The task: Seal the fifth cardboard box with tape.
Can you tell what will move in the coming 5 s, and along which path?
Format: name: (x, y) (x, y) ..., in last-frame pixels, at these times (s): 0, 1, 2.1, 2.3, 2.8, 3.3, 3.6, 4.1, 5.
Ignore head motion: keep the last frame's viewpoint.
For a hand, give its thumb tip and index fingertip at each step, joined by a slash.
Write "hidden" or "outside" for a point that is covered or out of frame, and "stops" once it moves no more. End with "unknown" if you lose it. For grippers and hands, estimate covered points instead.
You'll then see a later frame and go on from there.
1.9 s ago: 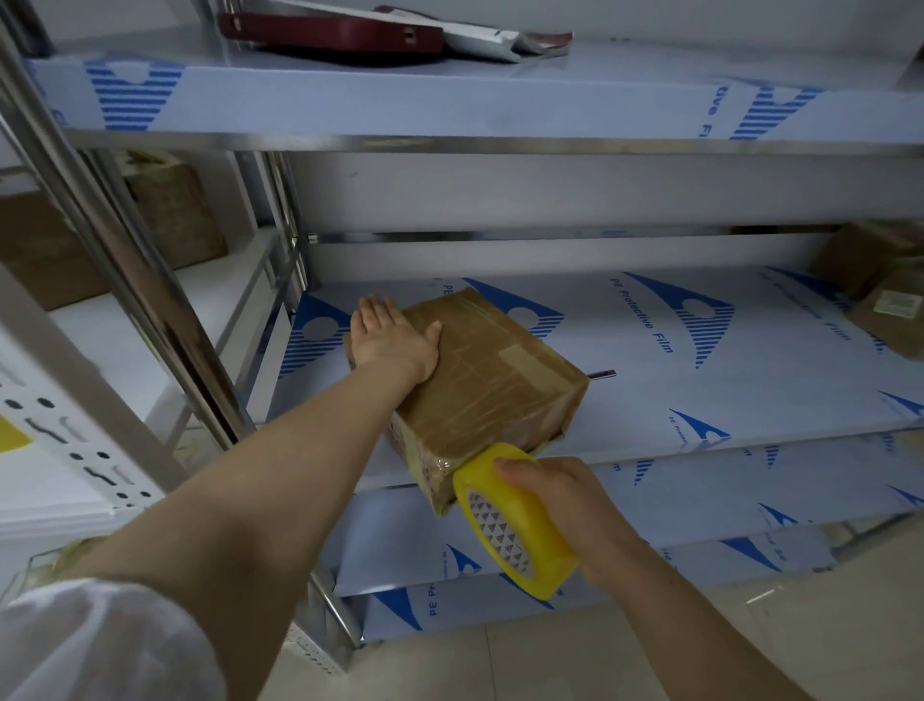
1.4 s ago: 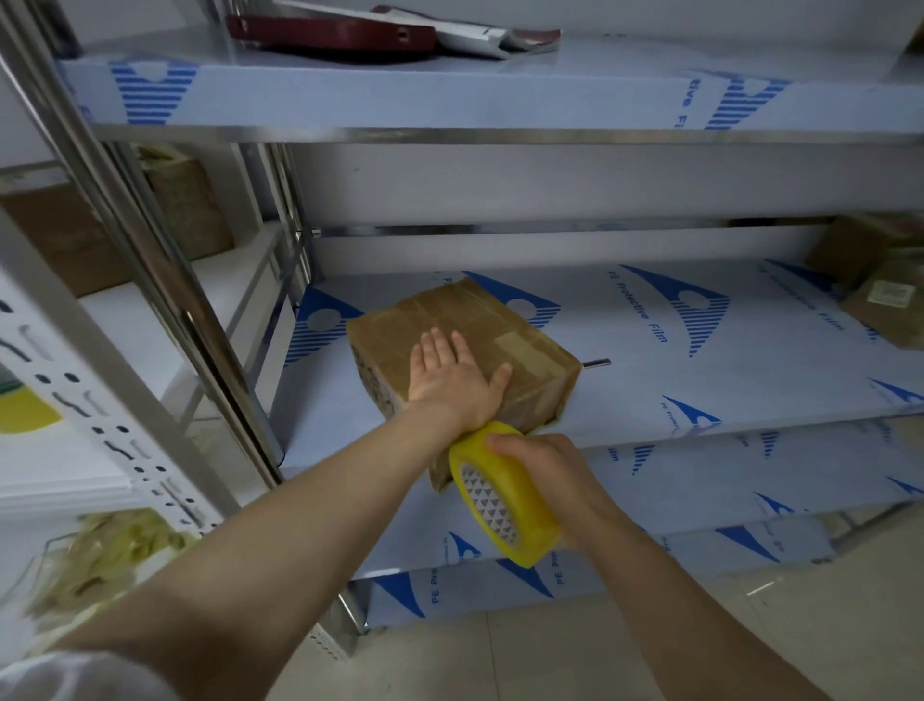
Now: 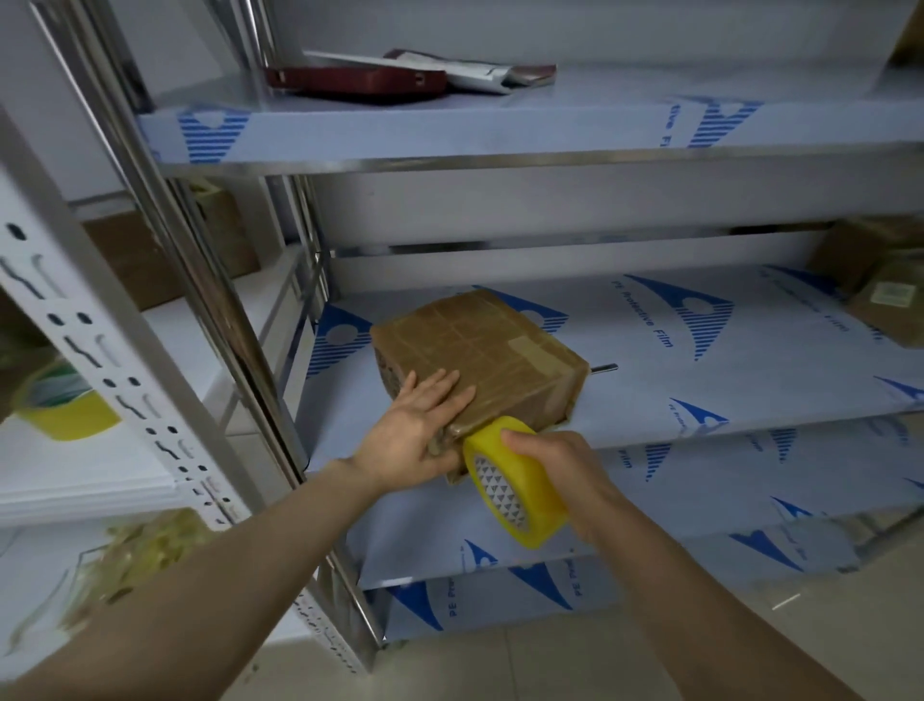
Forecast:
brown cardboard box with shipping label: (481, 369) (468, 377) (480, 336) (479, 334) (475, 330) (471, 327) (459, 324) (460, 321) (450, 323)
yellow tape roll: (513, 481) (463, 297) (511, 448) (497, 450) (473, 412) (458, 395) (463, 392) (454, 388) (468, 382)
left hand: (464, 455)/(467, 392) (395, 276)/(413, 274) (386, 266)/(403, 260) (388, 267)/(407, 259) (458, 250)/(418, 240) (478, 269)/(407, 233) (439, 247)/(392, 247) (488, 280)/(424, 243) (453, 307)/(410, 272)
right hand: (494, 428)/(506, 441) (427, 231)/(433, 276) (490, 390)/(501, 434) (477, 405)/(487, 444) (457, 373)/(467, 408) (447, 356)/(455, 388) (450, 357)/(459, 388) (446, 345)/(443, 374) (453, 336)/(453, 361)

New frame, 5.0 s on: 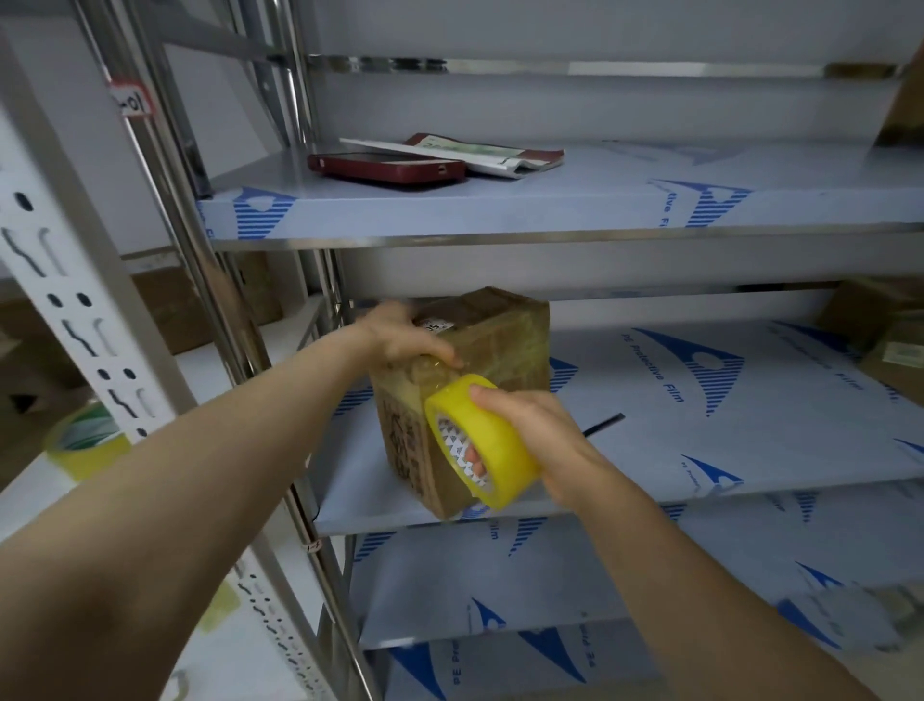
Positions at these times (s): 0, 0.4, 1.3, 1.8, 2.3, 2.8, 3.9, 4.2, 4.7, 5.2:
brown cardboard box with shipping label: (462, 379) (472, 468) (470, 471) (480, 435) (482, 441) (491, 443) (484, 434) (481, 434) (492, 438) (485, 428)
yellow tape roll: (479, 441) (447, 415) (418, 394) (493, 508) (504, 566) (498, 564) (486, 559) (484, 577) (478, 593) (486, 582)
left hand: (466, 364)/(426, 328) (427, 377)/(414, 394) (382, 386)/(397, 398) (374, 382)/(390, 387) (390, 396)/(397, 392) (437, 362)/(410, 392) (498, 398)/(446, 375) (496, 479)/(446, 401) (454, 370)/(407, 347) (496, 493)/(465, 399)
right hand: (465, 396)/(465, 419) (431, 377)/(431, 391) (398, 339)/(416, 375) (459, 438)/(467, 470) (485, 504)/(510, 555) (480, 514)/(516, 556) (477, 499)/(494, 537) (481, 512)/(491, 561) (468, 520)/(501, 560) (465, 499)/(475, 502)

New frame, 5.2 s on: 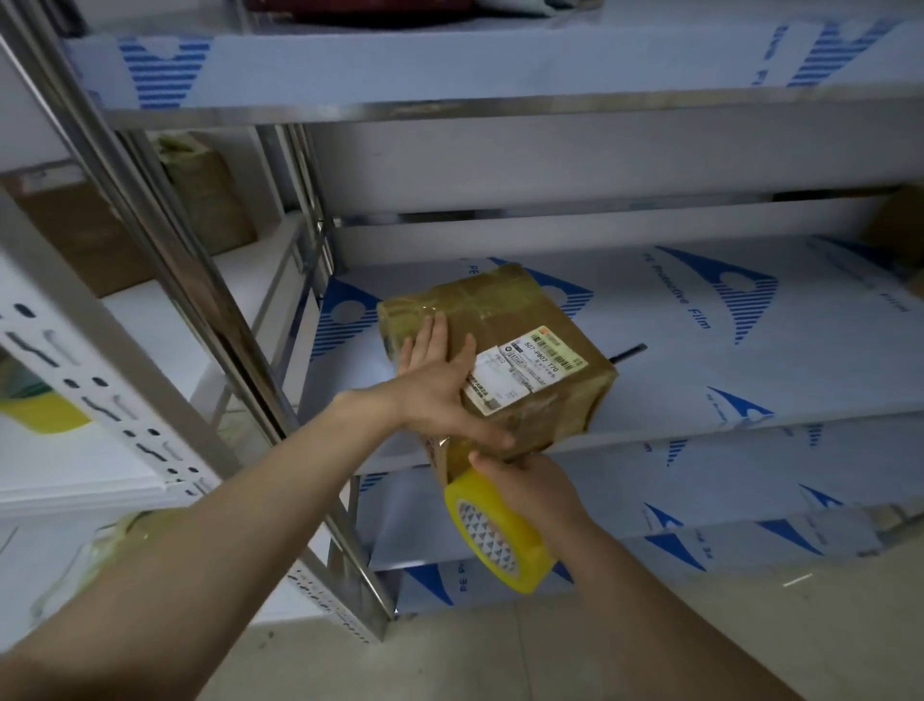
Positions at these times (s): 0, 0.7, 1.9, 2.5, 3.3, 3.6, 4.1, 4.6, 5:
brown cardboard box with shipping label: (495, 364) (534, 360) (498, 352) (509, 333) (541, 416) (514, 437) (495, 405) (504, 426) (514, 394)
yellow tape roll: (498, 529) (542, 492) (618, 428) (562, 430) (555, 379) (464, 353) (438, 304) (475, 370) (551, 520)
left hand: (509, 437)/(471, 330) (497, 340)/(483, 320) (436, 265)/(430, 295) (554, 310)/(472, 240) (467, 282)/(466, 279) (410, 334)/(420, 352) (410, 311)/(422, 318) (411, 317)/(421, 318) (423, 306)/(419, 312)
right hand: (474, 444)/(485, 444) (545, 453)/(513, 443) (568, 353)/(588, 398) (538, 353)/(542, 396) (524, 309)/(516, 345) (427, 298)/(437, 334) (405, 268)/(427, 279) (434, 320)/(454, 344) (509, 436)/(510, 493)

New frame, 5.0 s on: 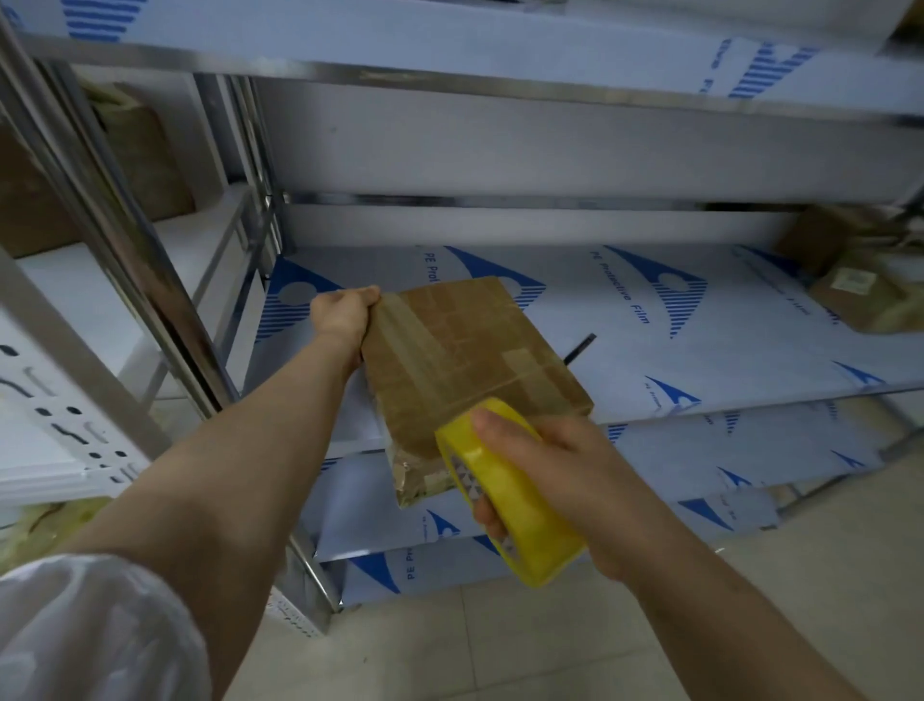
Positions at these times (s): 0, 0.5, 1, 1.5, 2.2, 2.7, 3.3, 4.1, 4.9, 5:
brown cardboard box with shipping label: (469, 379) (471, 381) (470, 373) (470, 363) (495, 338) (425, 320) (434, 307) (443, 292) (430, 303) (442, 350)
yellow tape roll: (508, 491) (484, 540) (478, 517) (484, 525) (522, 422) (415, 195) (499, 340) (456, 354) (466, 331) (466, 299)
left hand: (380, 288)/(376, 294) (374, 285)/(377, 300) (479, 321)/(407, 282) (492, 437)/(480, 351) (436, 337)/(439, 308) (340, 198)/(352, 214) (352, 202)/(365, 219) (446, 212)/(402, 203) (416, 255)/(403, 235) (399, 230)/(395, 227)
right hand: (469, 412)/(469, 468) (461, 479)/(482, 538) (454, 453)/(460, 497) (452, 447)/(456, 482) (506, 375)/(486, 380) (399, 143)/(392, 177) (476, 270)/(495, 308) (443, 309)/(436, 328) (450, 267)/(444, 293) (449, 243)/(445, 263)

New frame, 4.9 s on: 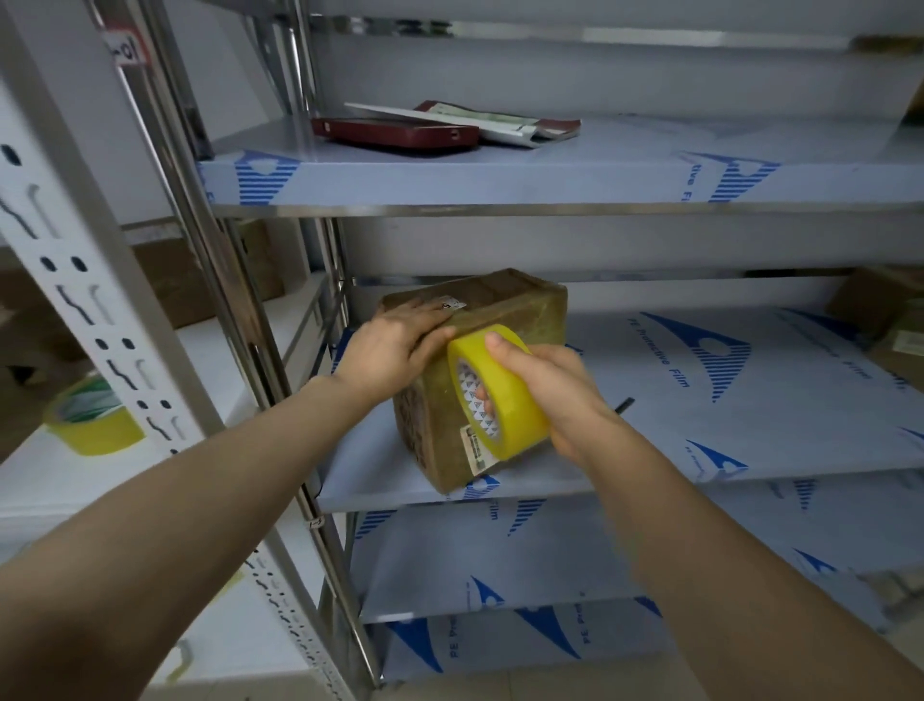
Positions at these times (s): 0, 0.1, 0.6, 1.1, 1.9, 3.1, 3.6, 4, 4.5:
brown cardboard box with shipping label: (469, 369) (480, 409) (463, 424) (467, 435) (482, 418) (478, 408) (478, 400) stops
yellow tape roll: (497, 392) (496, 366) (413, 332) (410, 342) (524, 502) (481, 534) (473, 521) (469, 544) (470, 538)
left hand: (457, 330)/(448, 313) (444, 311)/(441, 307) (376, 347)/(364, 349) (378, 358)/(363, 354) (385, 359)/(379, 352) (500, 391)/(439, 356) (475, 440)/(461, 399) (475, 448)/(459, 411) (470, 457)/(462, 400)
right hand: (483, 340)/(479, 361) (482, 322)/(479, 337) (407, 288)/(421, 302) (394, 302)/(414, 322) (498, 432)/(508, 476) (474, 463)/(481, 502) (478, 446)/(473, 463) (462, 493)/(461, 529) (456, 482)/(461, 506)

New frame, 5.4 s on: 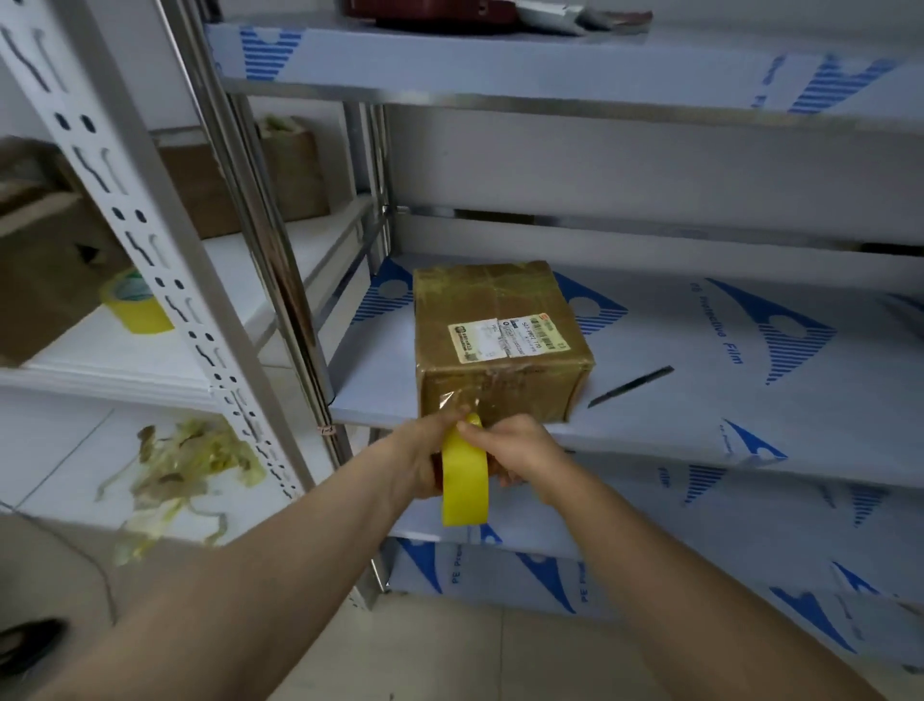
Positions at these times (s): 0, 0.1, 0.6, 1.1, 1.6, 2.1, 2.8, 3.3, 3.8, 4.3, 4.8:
yellow tape roll: (463, 471) (461, 467) (462, 469) (465, 467) (462, 468) (464, 466) (465, 466) (458, 496) (453, 510) (452, 510) (465, 503)
thin dark utility knife: (631, 386) (631, 386) (627, 400) (564, 354) (499, 371) (567, 422) (640, 410) stops
left hand: (474, 411)/(473, 437) (472, 414)/(467, 426) (469, 403)/(450, 408) (453, 407)/(455, 412) (450, 413)/(449, 410) (452, 409)/(450, 407) (454, 406)/(449, 405) (441, 425)/(445, 425) (436, 451)/(439, 451) (433, 450)/(441, 451) (460, 438)/(463, 445)
right hand: (456, 423)/(471, 456) (497, 413)/(498, 445) (651, 398)/(632, 395) (575, 365)/(560, 360) (532, 381)/(513, 383) (577, 425)/(567, 422) (613, 342)/(593, 341) (454, 363)/(437, 327) (464, 394)/(433, 323) (471, 394)/(434, 324) (472, 443)/(464, 422)

